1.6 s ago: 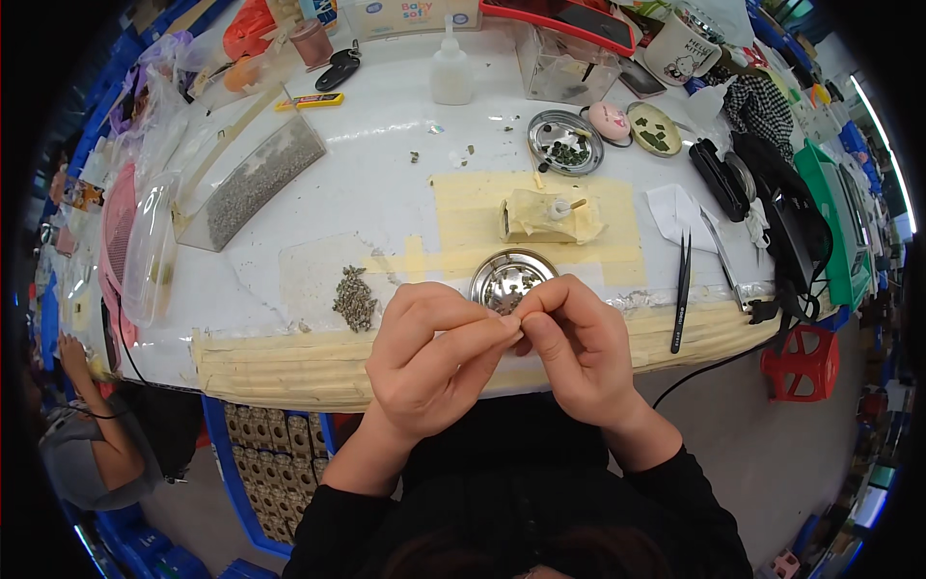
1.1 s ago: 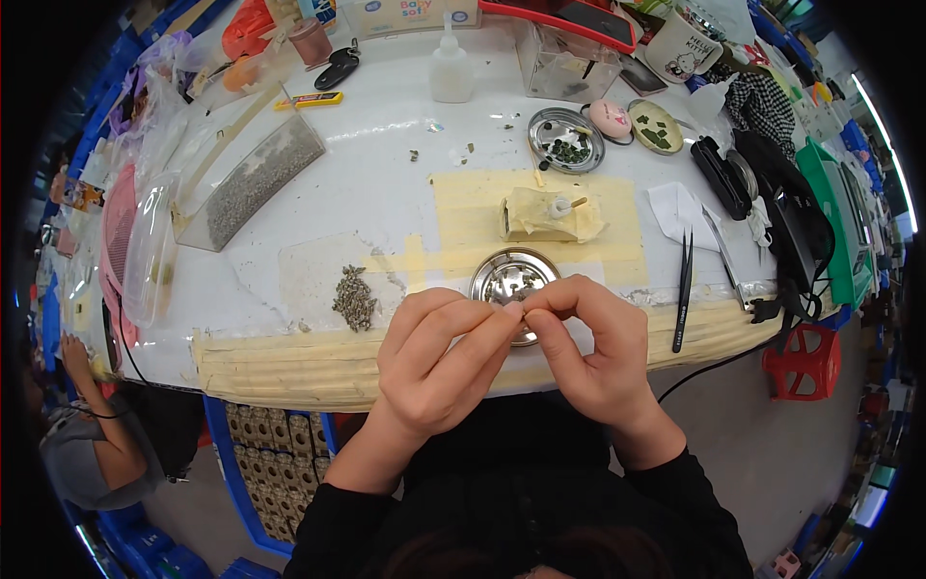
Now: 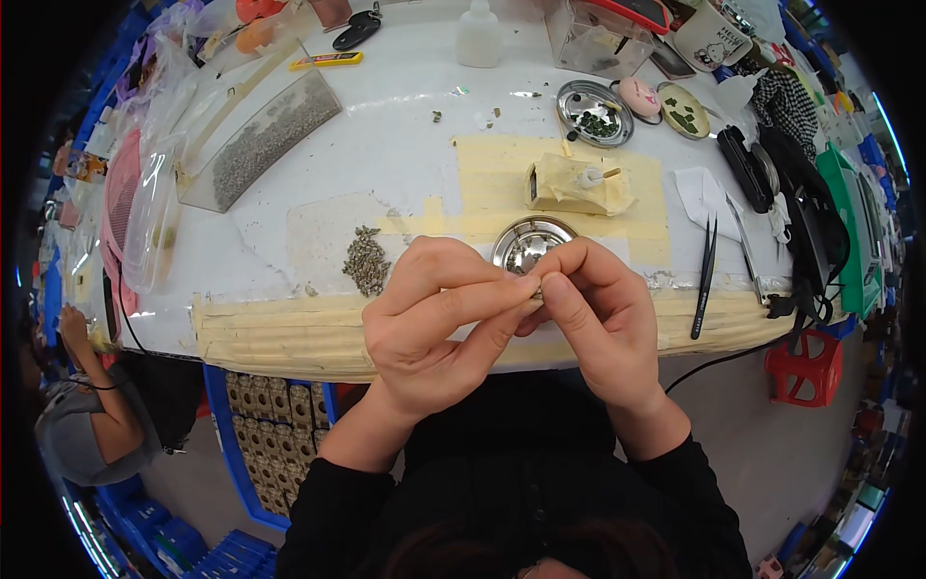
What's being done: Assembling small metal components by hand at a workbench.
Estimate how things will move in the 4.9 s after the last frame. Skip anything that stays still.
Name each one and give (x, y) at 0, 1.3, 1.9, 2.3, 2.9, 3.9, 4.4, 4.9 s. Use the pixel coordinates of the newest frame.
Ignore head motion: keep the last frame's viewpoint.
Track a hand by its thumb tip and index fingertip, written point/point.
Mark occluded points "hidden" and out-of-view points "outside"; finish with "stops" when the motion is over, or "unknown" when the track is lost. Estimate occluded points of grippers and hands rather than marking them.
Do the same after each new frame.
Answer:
small metal component: (538, 294) (540, 288) (558, 284) (561, 307) (553, 325) (555, 280) (548, 302) (547, 281)
left hand: (518, 301)/(526, 284) (522, 290)/(530, 273) (533, 292)/(545, 276) (535, 308)/(550, 298) (537, 333)/(535, 318) (523, 295)/(534, 269) (528, 308)/(537, 292) (524, 287)/(532, 272)
right hand: (545, 283)/(534, 285) (549, 289)/(537, 276) (561, 287)/(565, 279) (567, 305)/(558, 292) (556, 311)/(543, 302) (562, 287)/(556, 272) (557, 287)/(540, 290) (550, 294)/(551, 272)

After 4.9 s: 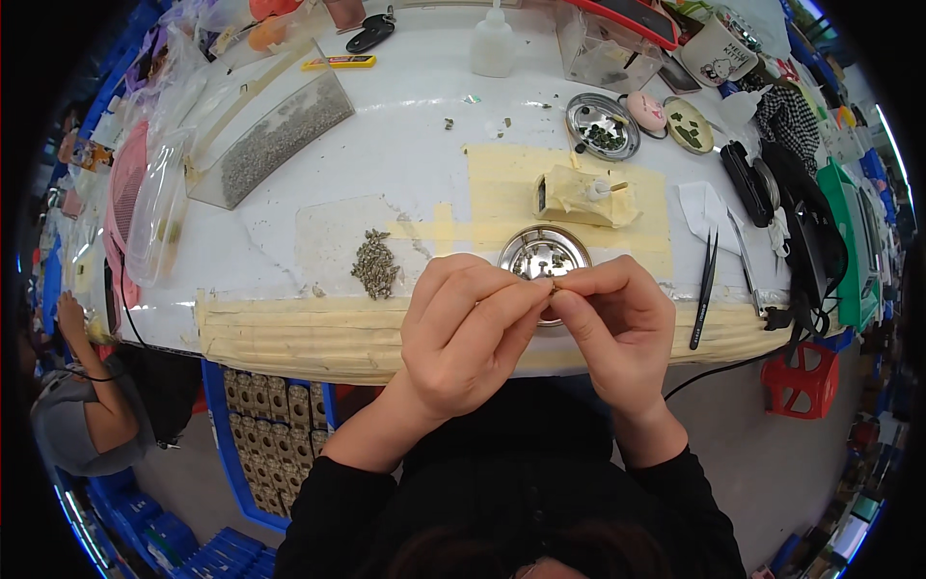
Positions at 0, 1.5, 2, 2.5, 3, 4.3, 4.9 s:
small metal component: (554, 289) (550, 306) (549, 305) (550, 310) (545, 305) (547, 307) (551, 301)
left hand: (531, 294)/(540, 280) (529, 310)/(541, 294) (529, 305)/(537, 290) (529, 316)/(543, 299) (527, 305)/(533, 291) (522, 307)/(539, 289) (528, 306)/(543, 289)
right hand: (557, 302)/(559, 281) (559, 299)/(547, 292) (560, 305)/(552, 294) (559, 306)/(543, 299) (562, 312)/(554, 296) (553, 307)/(547, 288) (555, 309)/(556, 295)

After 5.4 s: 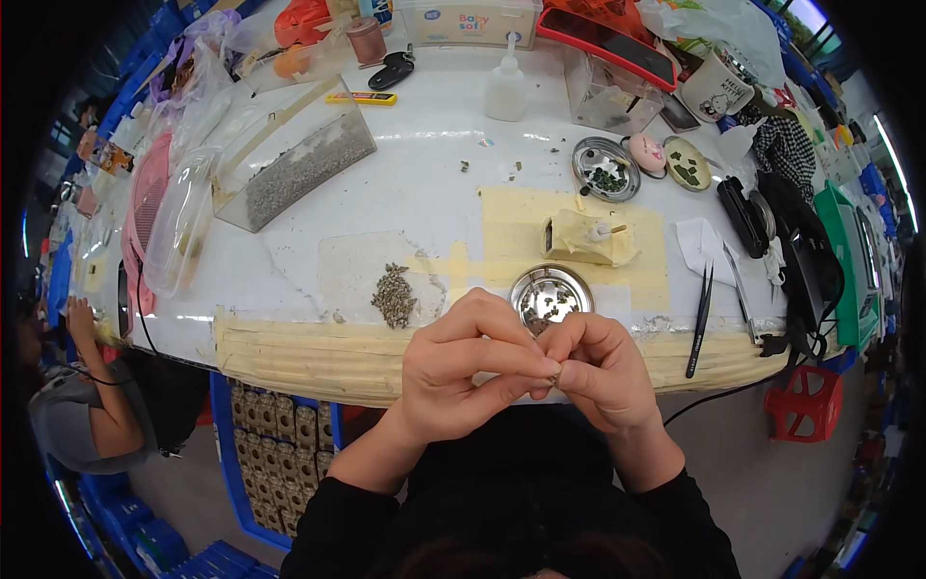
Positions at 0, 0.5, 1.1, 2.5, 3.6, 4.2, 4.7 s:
small metal component: (556, 379) (550, 337) (552, 362) (596, 332) (542, 343) (541, 345) (545, 412)
left hand: (538, 378)/(548, 363) (530, 339)/(542, 328) (539, 361)/(548, 348) outside (528, 349)/(534, 331) (519, 344)/(531, 332) (531, 405)/(545, 392)
right hand: (558, 369)/(547, 359) (553, 350)/(556, 333) (560, 357)/(547, 350) (603, 335)/(603, 326) (553, 339)/(542, 337) (548, 352)/(547, 339) (548, 401)/(541, 392)

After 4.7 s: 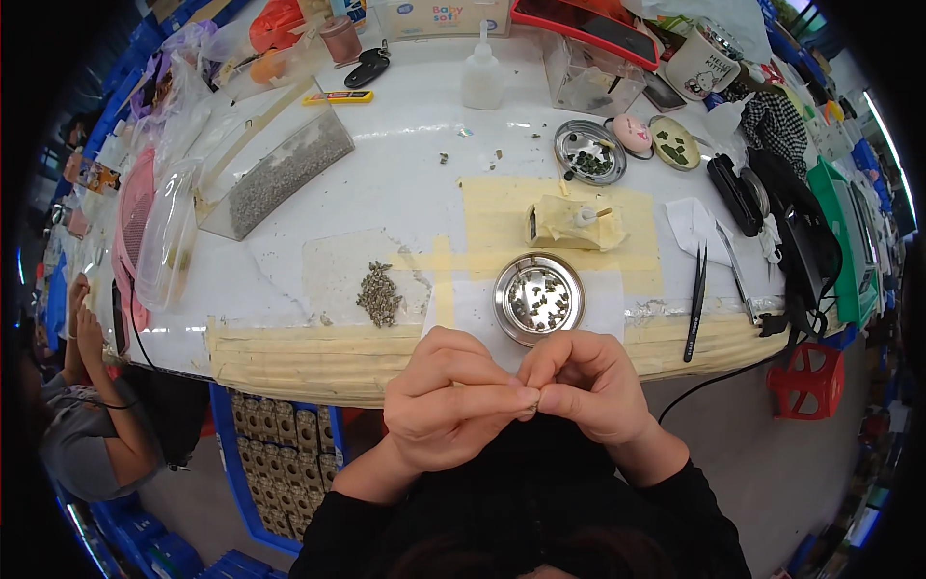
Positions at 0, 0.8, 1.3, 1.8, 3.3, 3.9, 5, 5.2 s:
small metal component: (537, 405) (539, 418) (536, 376) (535, 372) (536, 379) (537, 386) (547, 379) (544, 364)
left hand: (523, 398)/(535, 385) (527, 409)/(541, 391) (506, 379)/(529, 360) (510, 375)/(529, 364) (516, 376)/(532, 362) (519, 385)/(535, 369) (520, 378)/(536, 359) (519, 372)/(534, 355)
right hand: (539, 394)/(532, 384) (539, 404)/(534, 390) (540, 386)/(542, 370) (540, 380)/(539, 370) (542, 376)/(539, 365) (542, 385)/(540, 373) (553, 388)/(554, 374) (550, 369)/(544, 357)

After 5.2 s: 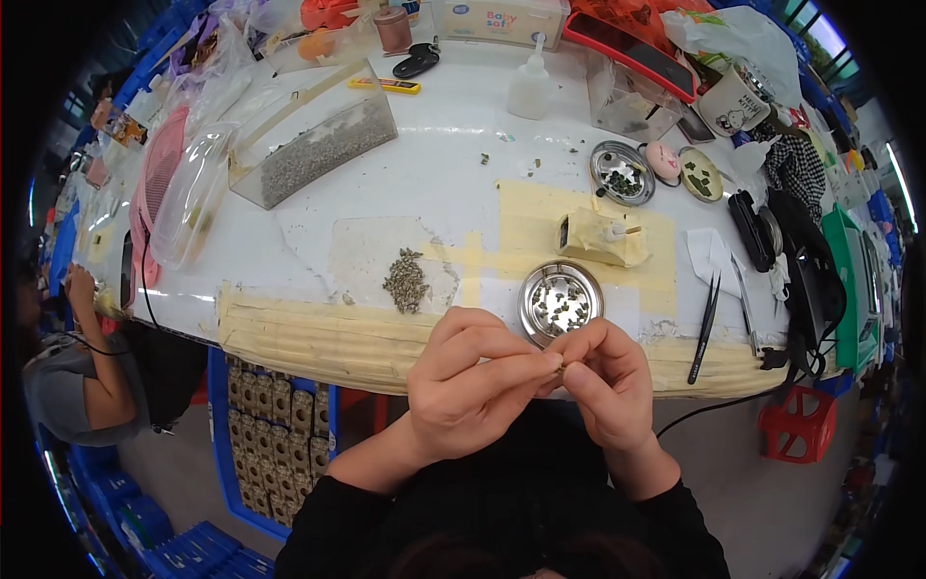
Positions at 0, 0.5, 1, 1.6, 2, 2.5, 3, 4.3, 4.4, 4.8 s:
small metal component: (561, 366) (562, 357) (582, 377) (541, 302) (559, 280) hidden hidden hidden hidden hidden
small metal component: hidden hidden hidden hidden hidden hidden hidden (523, 299) (524, 302) (554, 292)
left hand: (536, 372)/(555, 355) (540, 365)/(557, 343) (560, 379)/(576, 362) (521, 309)/(530, 296) (537, 295)/(550, 277) (365, 303)/(363, 291) (406, 243)/(402, 239) (503, 295)/(501, 280) (507, 300)/(507, 283) (538, 313)/(541, 279)
right hand: (567, 371)/(562, 360) (571, 353)/(563, 347) (582, 376)/(585, 362) (649, 329)/(657, 318) (647, 312)/(655, 305) (651, 313)/(655, 307) (653, 309)/(656, 304) (537, 312)/(536, 292) (540, 308)/(541, 294) (560, 299)/(565, 286)

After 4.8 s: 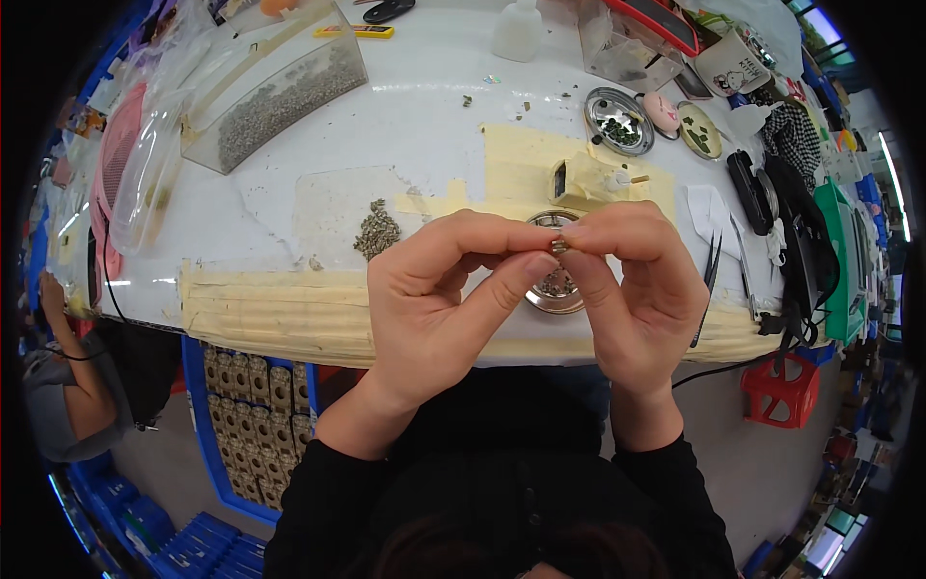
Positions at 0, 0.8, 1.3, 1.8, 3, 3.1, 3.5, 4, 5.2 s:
small metal component: (558, 248) (552, 247) (546, 249) (542, 247) (538, 256) (537, 260) (547, 275) (544, 271) (544, 260)
left hand: (540, 271)/(544, 233) (524, 262)/(529, 239) (526, 264)/(530, 239) (528, 264)/(525, 241) (522, 271)/(526, 240) (525, 271)/(534, 240) (537, 283)/(553, 252) (532, 282)/(536, 257) (530, 272)/(530, 249)
right hand: (564, 256)/(573, 240) (562, 250)/(565, 237) (553, 259)/(548, 250) (555, 258)/(557, 232) (549, 269)/(551, 242) (548, 272)/(548, 250) (550, 285)/(551, 275) (545, 272)/(557, 266) (549, 268)/(564, 249)

